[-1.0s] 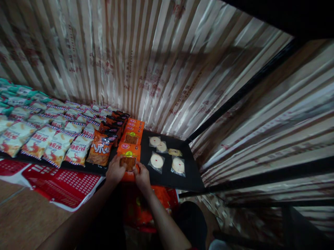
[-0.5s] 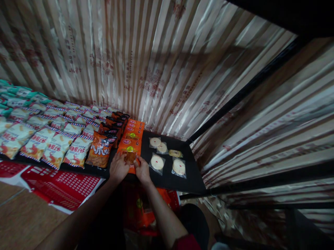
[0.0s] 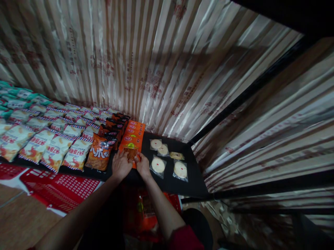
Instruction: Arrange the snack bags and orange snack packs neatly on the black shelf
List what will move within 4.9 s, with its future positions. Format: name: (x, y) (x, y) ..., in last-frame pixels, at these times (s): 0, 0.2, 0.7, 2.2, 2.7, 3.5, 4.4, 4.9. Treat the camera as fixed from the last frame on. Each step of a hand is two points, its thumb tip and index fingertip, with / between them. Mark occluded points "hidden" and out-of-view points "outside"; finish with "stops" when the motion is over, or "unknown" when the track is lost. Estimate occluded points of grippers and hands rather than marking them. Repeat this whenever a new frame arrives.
left hand: (129, 160)/(127, 153) (130, 158)/(127, 151) (130, 155)/(129, 149) (129, 157)/(128, 150) (130, 156)/(129, 150) (138, 143)/(137, 137) (137, 145)/(140, 140) (138, 145)/(140, 141)

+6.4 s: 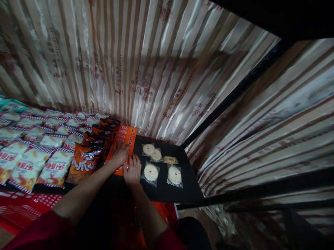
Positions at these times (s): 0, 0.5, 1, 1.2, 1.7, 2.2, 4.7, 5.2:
orange snack stick pack: (145, 219) (145, 219) (145, 219) (145, 219) (145, 219) (140, 218) (137, 228) (137, 230)
left hand: (128, 151)/(130, 145) (127, 159)/(131, 153) (131, 176)/(136, 170) (131, 189)/(136, 182) (133, 221)/(139, 215) (131, 239)/(130, 224) (132, 229)/(134, 220) (129, 235)/(131, 228)
right hand: (126, 163)/(129, 156) (131, 166)/(130, 157) (132, 182)/(132, 170) (133, 196)/(131, 183) (135, 224)/(130, 214) (138, 232)/(138, 216) (145, 222)/(148, 210) (148, 224)/(149, 220)

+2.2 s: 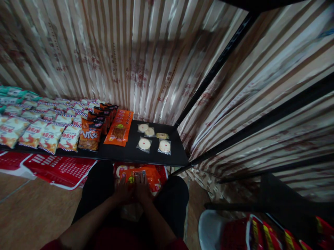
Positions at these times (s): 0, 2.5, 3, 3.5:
left hand: (131, 189)/(131, 181) (130, 181)/(132, 175) (129, 185)/(130, 181) (129, 180)/(130, 176)
right hand: (136, 184)/(136, 176) (141, 177)/(144, 171) (143, 178)/(144, 176) (144, 176)/(144, 178)

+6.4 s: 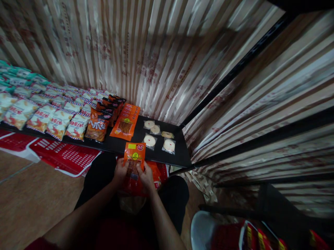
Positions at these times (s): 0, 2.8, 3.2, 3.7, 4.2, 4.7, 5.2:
orange snack stick pack: (133, 168) (125, 161) (123, 156) (120, 148) (120, 146) (121, 143) (122, 142)
left hand: (128, 161)/(126, 160) (122, 152)/(126, 155) (120, 148)/(122, 149) (118, 142)/(117, 140) (118, 139)/(116, 132) (117, 140)/(117, 136) (118, 143)/(120, 139)
right hand: (138, 164)/(136, 160) (134, 156)/(134, 157) (131, 152)/(133, 154) (128, 147)/(130, 147) (129, 145)/(130, 146) (129, 142)/(130, 141) (128, 141)/(130, 140)

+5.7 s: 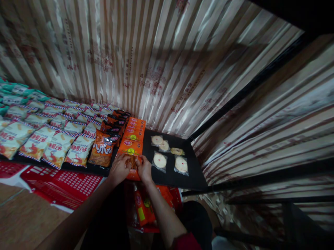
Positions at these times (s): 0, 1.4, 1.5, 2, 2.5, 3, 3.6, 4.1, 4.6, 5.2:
orange snack stick pack: (130, 160) (132, 150) (132, 150) (132, 148) (131, 148) (131, 149) (131, 149) (131, 149) (130, 150) (129, 151)
left hand: (128, 163)/(130, 158) (132, 149)/(133, 144) (132, 147)/(134, 142) (135, 145)/(136, 139) (135, 145)/(135, 139) (135, 146)/(135, 139) (135, 146)/(136, 139) (136, 146)/(137, 139) (136, 149)/(138, 142) (140, 165)/(143, 160)
right hand: (137, 159)/(138, 157) (137, 150)/(137, 147) (138, 149)/(138, 147) (138, 149)/(138, 147) (138, 152)/(138, 148) (136, 157)/(137, 149) (134, 159)/(137, 151) (134, 159)/(136, 151) (137, 161)/(137, 152) (141, 174)/(141, 163)

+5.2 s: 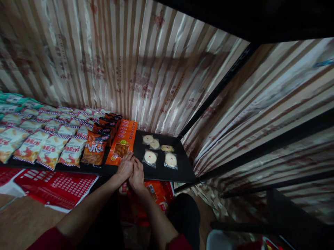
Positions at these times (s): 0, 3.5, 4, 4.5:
left hand: (131, 162)/(135, 157) (138, 206)/(138, 206) (133, 197)/(134, 198) (133, 191)/(132, 193)
right hand: (132, 170)/(132, 160) (149, 192)/(148, 188) (146, 194)/(149, 190) (147, 188)/(149, 192)

